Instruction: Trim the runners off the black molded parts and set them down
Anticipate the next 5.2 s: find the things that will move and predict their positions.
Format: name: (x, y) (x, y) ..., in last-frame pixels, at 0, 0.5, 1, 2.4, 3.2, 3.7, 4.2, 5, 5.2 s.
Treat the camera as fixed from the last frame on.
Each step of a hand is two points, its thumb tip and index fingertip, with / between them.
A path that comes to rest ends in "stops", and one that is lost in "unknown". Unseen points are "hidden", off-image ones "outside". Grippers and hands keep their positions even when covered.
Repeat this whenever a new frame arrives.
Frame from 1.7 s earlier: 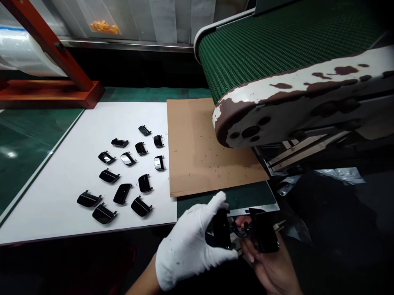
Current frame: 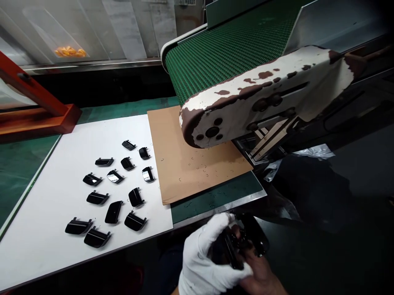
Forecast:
glossy black molded part: (228, 248) (224, 259) (188, 187) stops
glossy black molded part: (254, 234) (246, 229) (239, 226) (223, 237) (243, 294) (224, 246) (215, 228) (220, 246) (220, 245)
black plastic runner: (241, 240) (249, 231) (257, 222) (239, 230) (243, 233) (246, 234) hidden hidden hidden
trimming knife with pale handle: hidden (255, 252) (271, 222) (253, 224) (251, 243) (271, 254) (260, 245) (237, 226) (236, 227)
left hand: (252, 273)/(227, 215) (246, 276)/(260, 253) (194, 192)/(192, 178) (240, 258)/(228, 208) outside/(249, 254) (222, 245)/(226, 220) (239, 250)/(215, 196) (252, 287)/(223, 206) (255, 282)/(225, 205)
right hand: (241, 234)/(232, 241) (233, 255)/(242, 273) (254, 220)/(247, 218) (238, 224)/(232, 231) (244, 255)/(240, 265) (245, 252)/(241, 243) unknown

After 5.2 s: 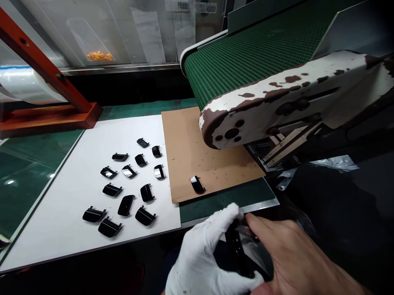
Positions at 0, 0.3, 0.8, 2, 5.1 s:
glossy black molded part: (198, 184) (198, 184) (198, 184) (198, 184) (213, 231)
glossy black molded part: hidden hidden (232, 240) (234, 230) (70, 194)
left hand: (273, 289)/(241, 207) (267, 279)/(241, 205) (259, 275)/(234, 208) (257, 262)/(226, 198) (238, 259)/(213, 197)
right hand: outside/(242, 242) outside/(238, 239) (252, 294)/(242, 243) (244, 271)/(247, 251) unknown

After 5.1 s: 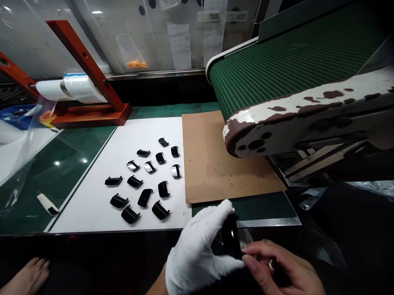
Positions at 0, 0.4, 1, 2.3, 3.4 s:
glossy black molded part: (231, 237) (231, 242) (238, 259) (237, 256) (235, 246)
left hand: (252, 270)/(231, 203) (258, 282)/(237, 207) outside/(246, 217) outside/(241, 218) outside/(234, 207)

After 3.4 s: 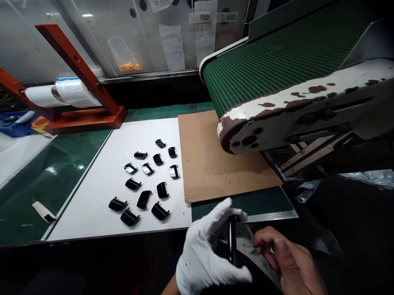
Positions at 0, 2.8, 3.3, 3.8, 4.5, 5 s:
glossy black molded part: (233, 239) hidden hidden (145, 143) stops
glossy black molded part: hidden hidden hidden (275, 249) (248, 219) (242, 218)
glossy black molded part: hidden outside hidden (288, 252) (297, 227) (288, 222)
left hand: (265, 292)/(231, 202) outside unknown

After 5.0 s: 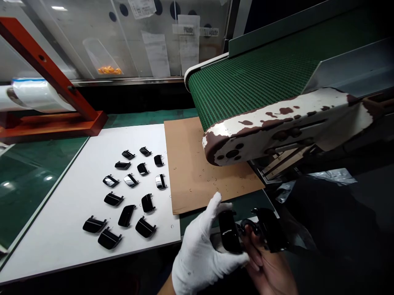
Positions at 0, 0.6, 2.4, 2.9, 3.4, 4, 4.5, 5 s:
trimming knife with pale handle: hidden hidden (293, 257) (312, 264) (272, 267) (297, 251) (281, 266) (257, 255)
glossy black molded part: (229, 232) (227, 237) (239, 264) (212, 219) (197, 190) stops
glossy black molded part: (271, 229) (272, 236) (276, 259) (289, 253) (259, 229) (240, 235) (235, 262) (230, 257)
black plastic runner: (249, 227) (248, 233) (255, 257) (268, 252) (285, 237) (258, 235) (250, 258) (245, 253)
left hand: (247, 257)/(218, 193) (244, 264)/(222, 197) (270, 291)/(256, 242) (215, 227)/(217, 204) (227, 224)/(221, 187) (258, 260)/(250, 204) (252, 280)/(242, 233) (228, 258)/(234, 234)
right hand: (253, 230)/(251, 242) (255, 237)/(249, 228) (264, 266)/(264, 264) (279, 255)/(282, 266) (277, 232)/(271, 239) (270, 232)/(254, 225) (251, 250)/(243, 254) (239, 248)/(235, 251)

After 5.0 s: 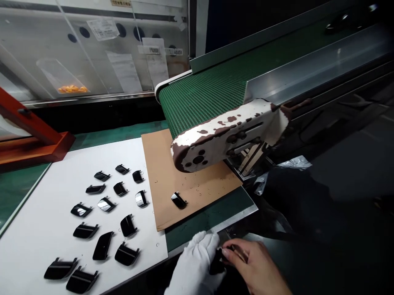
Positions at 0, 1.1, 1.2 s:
trimming knife with pale handle: (239, 252) (315, 194) (297, 210)
glossy black molded part: (217, 261) (232, 230) (225, 232)
black plastic runner: (229, 253) (300, 193) hidden
left hand: (217, 263)/(219, 237) (253, 247)/(235, 199) (250, 252)/(225, 198)
right hand: (222, 250)/(220, 254) (298, 186)/(305, 186) (293, 189)/(284, 190)

